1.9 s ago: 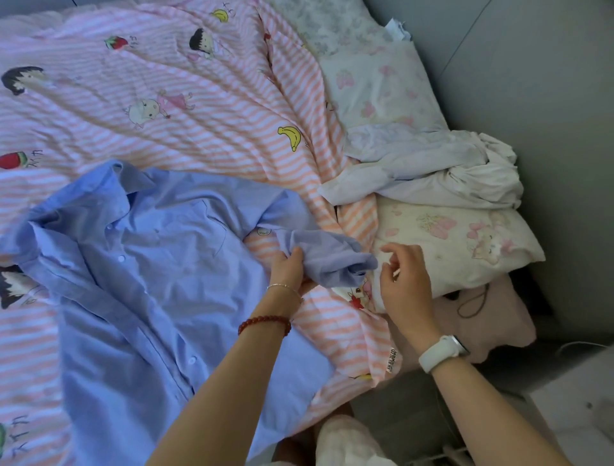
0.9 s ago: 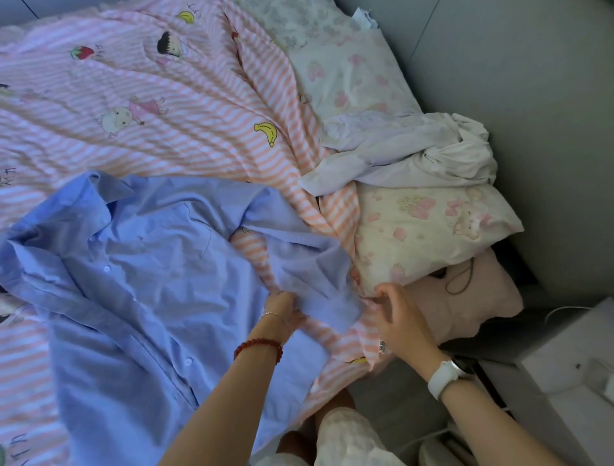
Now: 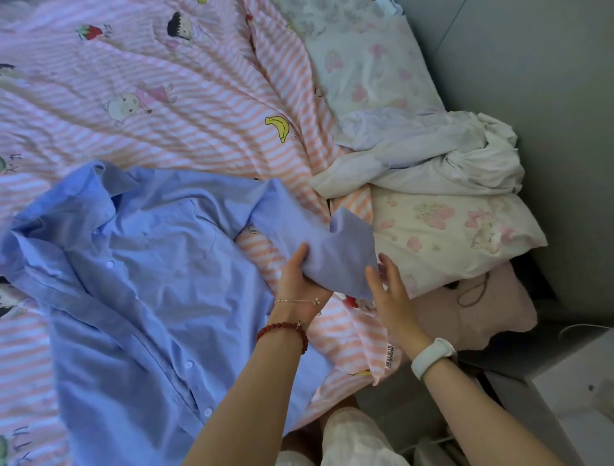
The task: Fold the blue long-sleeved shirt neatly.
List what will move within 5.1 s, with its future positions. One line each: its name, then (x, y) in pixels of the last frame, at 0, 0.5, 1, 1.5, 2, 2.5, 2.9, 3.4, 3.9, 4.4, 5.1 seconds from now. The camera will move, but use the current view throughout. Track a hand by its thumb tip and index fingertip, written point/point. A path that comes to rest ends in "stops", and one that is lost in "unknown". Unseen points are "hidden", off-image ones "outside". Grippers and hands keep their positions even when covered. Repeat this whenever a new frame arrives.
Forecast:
blue long-sleeved shirt: (163, 303) (171, 266) (184, 238) (175, 235) (96, 292) (138, 306) (141, 307) (132, 315) (109, 329) (106, 333) outside
left hand: (312, 243)/(336, 240) (325, 216)/(303, 204) (329, 202)/(317, 169) (325, 198)/(315, 179) (32, 293)/(60, 284) (65, 296)/(68, 295) (39, 331)/(47, 326) (71, 364)/(72, 372) outside outside outside
right hand: (365, 264)/(368, 252) (471, 148)/(470, 142) (451, 171)/(457, 168) (436, 147)/(437, 145) (34, 260)/(38, 250) (134, 301)/(131, 282) (93, 298)/(94, 293) (77, 371)/(69, 361) (38, 392)/(38, 383) (106, 399)/(94, 389) outside

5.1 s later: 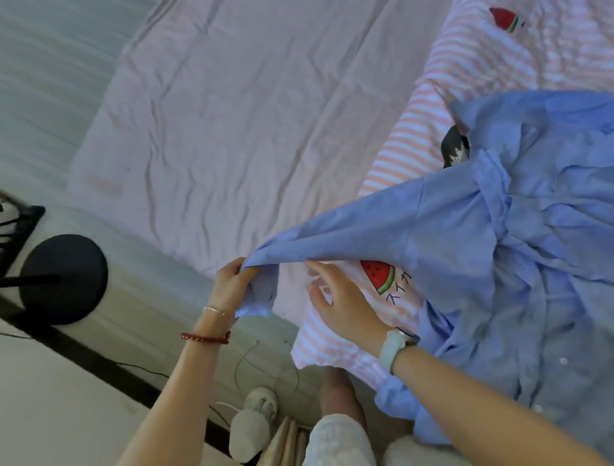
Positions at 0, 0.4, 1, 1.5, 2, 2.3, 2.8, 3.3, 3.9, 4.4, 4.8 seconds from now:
blue long-sleeved shirt: (537, 264) (516, 260) (509, 254) (525, 253) (524, 253) (526, 256) (578, 285) (596, 300) (580, 286) (555, 281) (578, 304)
left hand: (258, 261)/(260, 269) (274, 295)/(266, 299) (276, 240)/(295, 244) (284, 249)/(294, 251) (279, 247)/(289, 255) (298, 253)/(300, 251) (367, 238)/(370, 232) (503, 246)/(490, 210) (560, 274)/(538, 253) (514, 400)/(500, 370) (535, 424)/(530, 421)
right hand: (309, 283)/(305, 258) (326, 226)/(324, 225) (296, 266)/(291, 246) (332, 242)/(329, 257) (310, 252)/(310, 244) (336, 251)/(325, 246) (582, 258)/(563, 258) outside outside (536, 407)/(538, 386) (564, 407)/(558, 392)

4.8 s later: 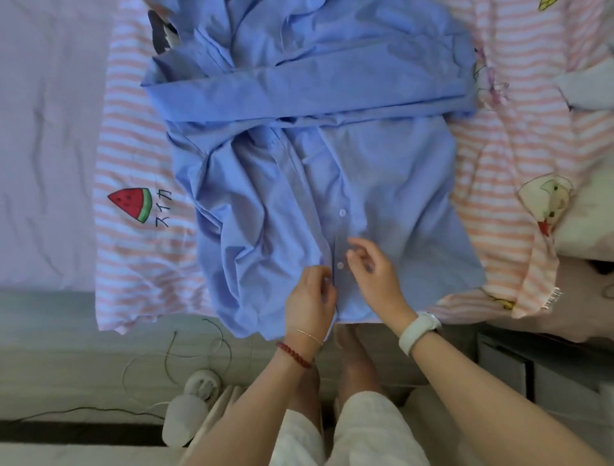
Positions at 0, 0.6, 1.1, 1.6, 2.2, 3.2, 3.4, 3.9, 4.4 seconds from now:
blue long-sleeved shirt: (321, 149) (321, 151) (323, 156) (325, 155) (327, 158) (330, 149) (327, 147) (317, 141) (310, 118)
left hand: (325, 277)/(325, 278) (266, 303)/(235, 301) (259, 345)/(250, 351) (333, 293)/(316, 280) (343, 271)/(323, 238) (321, 246)/(323, 260) (314, 216)/(304, 214) (201, 47)/(181, 44) outside
right hand: (349, 251)/(345, 241) (360, 267)/(356, 271) (360, 316)/(358, 322) (399, 327)/(385, 302) (408, 349)/(384, 333) (483, 235)/(479, 227) (452, 214)/(454, 190) (307, 22)/(302, 14) outside

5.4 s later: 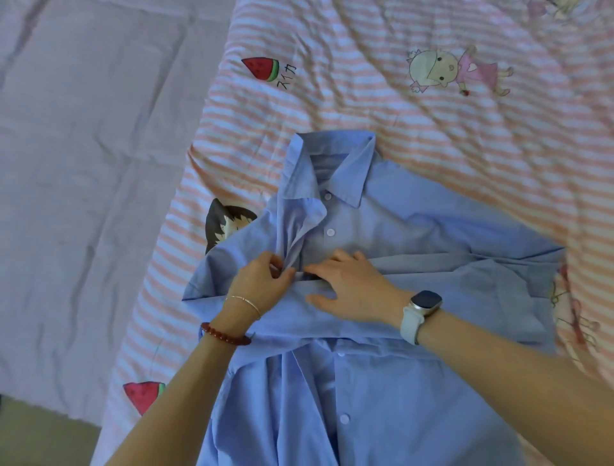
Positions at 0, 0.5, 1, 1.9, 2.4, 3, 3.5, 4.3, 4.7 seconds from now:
blue long-sleeved shirt: (365, 336) (364, 344) (366, 343) (360, 303) (357, 302) (357, 308) (358, 306) (361, 332) (377, 432)
left hand: (291, 265)/(280, 271) (283, 262)/(280, 278) (296, 227)/(297, 243) (285, 152)/(292, 161) (253, 146)/(272, 157) (274, 185)/(285, 139) (289, 150)/(280, 150) (287, 208)/(290, 198) (302, 397)/(308, 397)
right hand: (305, 291)/(302, 266) (312, 293)/(316, 289) (316, 274)/(318, 252) (381, 149)/(379, 150) (397, 134)/(392, 134) (393, 147)/(373, 129) (359, 145)/(353, 138) (386, 211)/(384, 208) (436, 392)/(403, 378)

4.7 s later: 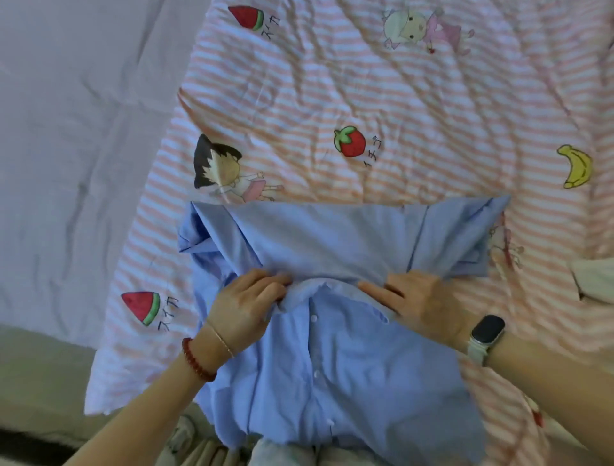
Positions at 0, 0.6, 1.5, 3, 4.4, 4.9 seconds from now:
blue long-sleeved shirt: (336, 312) (331, 322) (328, 315) (321, 295) (351, 296) (353, 301)
left hand: (276, 286)/(282, 291) (218, 259)/(211, 218) (204, 259)/(195, 262) (380, 243)/(375, 212) (424, 229)/(424, 236) (434, 203)/(447, 191)
right hand: (384, 283)/(359, 275) (329, 271)/(322, 255) (285, 248)/(281, 225) (461, 220)/(466, 239) (448, 264)/(454, 240) (442, 264)/(438, 256)

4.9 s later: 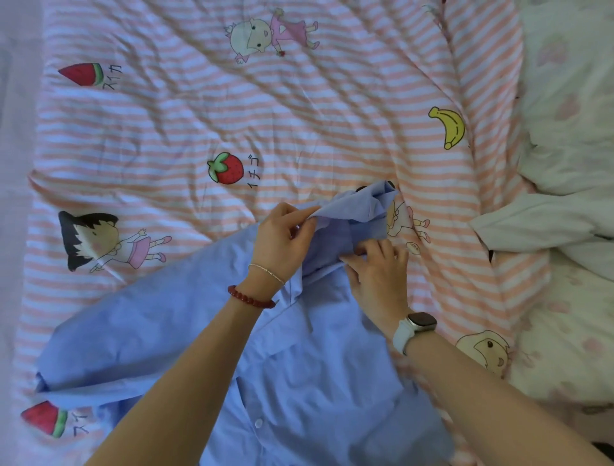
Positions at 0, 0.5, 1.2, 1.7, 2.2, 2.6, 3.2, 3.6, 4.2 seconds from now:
blue long-sleeved shirt: (259, 341) (249, 342) (255, 345) (216, 268) (217, 295) (237, 305) (241, 302) (234, 303) (231, 299)
left hand: (307, 213)/(318, 197) (352, 302)/(365, 275) (155, 318)/(159, 284) (66, 191)/(53, 188) (81, 322)/(107, 297) (128, 367)/(131, 348) (26, 331)/(51, 336) (175, 273)/(165, 241) (250, 199)/(251, 204)
right hand: (352, 266)/(343, 259) (404, 244)/(398, 226) (302, 242)/(301, 226) (287, 111)/(293, 109) (367, 230)/(347, 216) (343, 297)/(344, 278) (219, 256)/(215, 226) (242, 229)/(237, 202) (320, 177)/(329, 184)

